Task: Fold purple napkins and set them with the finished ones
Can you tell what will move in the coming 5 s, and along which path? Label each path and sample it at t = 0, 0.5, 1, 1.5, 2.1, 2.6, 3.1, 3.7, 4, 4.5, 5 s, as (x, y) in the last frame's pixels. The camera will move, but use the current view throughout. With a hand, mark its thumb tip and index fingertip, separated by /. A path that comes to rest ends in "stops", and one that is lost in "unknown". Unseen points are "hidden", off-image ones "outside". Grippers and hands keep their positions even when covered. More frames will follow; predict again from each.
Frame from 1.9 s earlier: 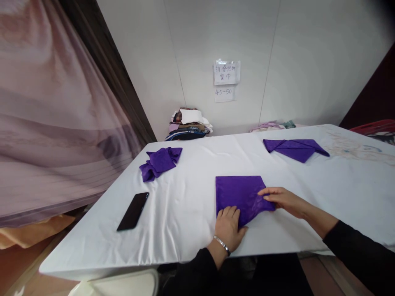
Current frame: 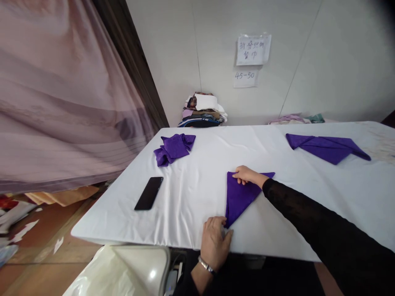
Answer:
purple napkin: (241, 194) (242, 194) (241, 193) (244, 190) (243, 188) (244, 185) (244, 185) (243, 186) (250, 188) stops
left hand: (227, 232)/(227, 222) (227, 226)/(229, 229) (224, 226)/(228, 230) (238, 198)/(238, 187) (243, 195)/(234, 183) (241, 196)/(234, 183) (242, 196)/(234, 183) (244, 196)/(235, 182) (245, 195)/(243, 181) (249, 198)/(249, 185) (269, 204)/(258, 185)
right hand: (232, 178)/(236, 178) (232, 177)/(235, 178) (231, 177)/(235, 177) (231, 176)/(232, 175) (240, 176)/(237, 166) (248, 166)/(245, 155) (246, 169)/(243, 161) (255, 175)/(253, 169) (271, 186)/(270, 187) (248, 196)/(244, 181) (251, 198)/(244, 187)

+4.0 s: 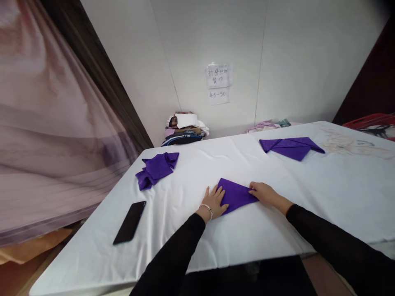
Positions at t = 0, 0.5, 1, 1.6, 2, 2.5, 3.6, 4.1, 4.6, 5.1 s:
left hand: (228, 204)/(226, 190) (232, 206)/(232, 194) (249, 208)/(239, 191) (198, 200)/(192, 193) (227, 202)/(219, 189) (228, 202)/(221, 188) unknown
right hand: (251, 191)/(250, 191) (231, 204)/(226, 190) (236, 206)/(227, 196) (232, 205)/(228, 191) (230, 204)/(227, 191) (220, 197)/(219, 185) (244, 198)/(242, 184) (244, 200)/(242, 185) (232, 205)/(228, 191) (235, 205)/(230, 190)

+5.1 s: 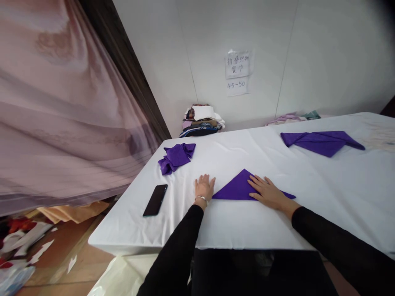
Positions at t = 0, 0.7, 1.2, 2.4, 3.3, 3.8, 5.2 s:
purple napkin: (248, 187) (247, 187) (247, 188) (259, 196) (257, 194) stops
left hand: (215, 179)/(210, 176) (224, 178)/(222, 174) (224, 201)/(230, 188) (266, 223)/(265, 222) (245, 189)/(243, 184) (241, 190)/(240, 184) (234, 196)/(234, 189)

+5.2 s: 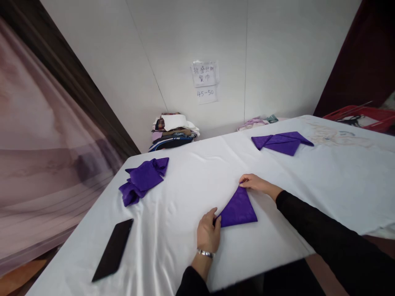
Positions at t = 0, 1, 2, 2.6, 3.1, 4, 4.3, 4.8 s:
left hand: (218, 217)/(217, 209) (228, 204)/(228, 199) (238, 188)/(238, 181) (237, 189)/(238, 181) (218, 218)/(222, 209) (251, 217)/(244, 202) (255, 220)/(245, 202) (249, 219)/(239, 202)
right hand: (241, 186)/(240, 184) (242, 187)/(241, 184) (241, 185)/(241, 182) (242, 184)/(240, 183) (242, 185)/(241, 187) (242, 187)/(247, 193) stops

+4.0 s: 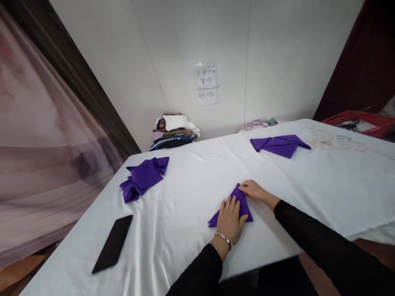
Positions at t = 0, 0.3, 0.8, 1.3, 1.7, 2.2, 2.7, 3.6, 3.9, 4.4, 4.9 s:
left hand: (246, 216)/(241, 201) (250, 219)/(241, 201) (244, 218)/(235, 202) (215, 226)/(213, 220) (218, 227)/(219, 224) (217, 231)/(216, 225) (214, 232)/(220, 225) (216, 224)/(221, 225) (216, 224)/(221, 225) (214, 227)/(218, 229) (224, 230)/(236, 212)

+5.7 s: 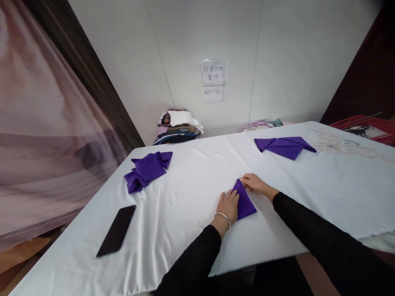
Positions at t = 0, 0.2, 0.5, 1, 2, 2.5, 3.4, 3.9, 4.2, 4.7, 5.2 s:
purple napkin: (241, 202) (240, 202) (241, 203) (238, 203) (240, 205) (241, 203) (235, 203) (239, 206) (234, 207) stops
left hand: (237, 204)/(241, 195) (237, 204)/(241, 195) (241, 205)/(241, 193) (245, 209)/(244, 192) (237, 221)/(233, 203) (249, 210)/(238, 191) (246, 210)/(243, 192) (243, 215)/(233, 197) (227, 234)/(217, 213) (249, 210)/(235, 191) (235, 227)/(220, 207)
right hand: (241, 179)/(243, 185) (239, 181)/(240, 184) (239, 180)/(240, 182) (222, 204)/(218, 190) (224, 182)/(221, 174) (224, 183)/(221, 174) (230, 199)/(226, 186) (230, 194)/(227, 182) (229, 196)/(226, 183) (232, 192)/(226, 184) (230, 193)/(227, 182)

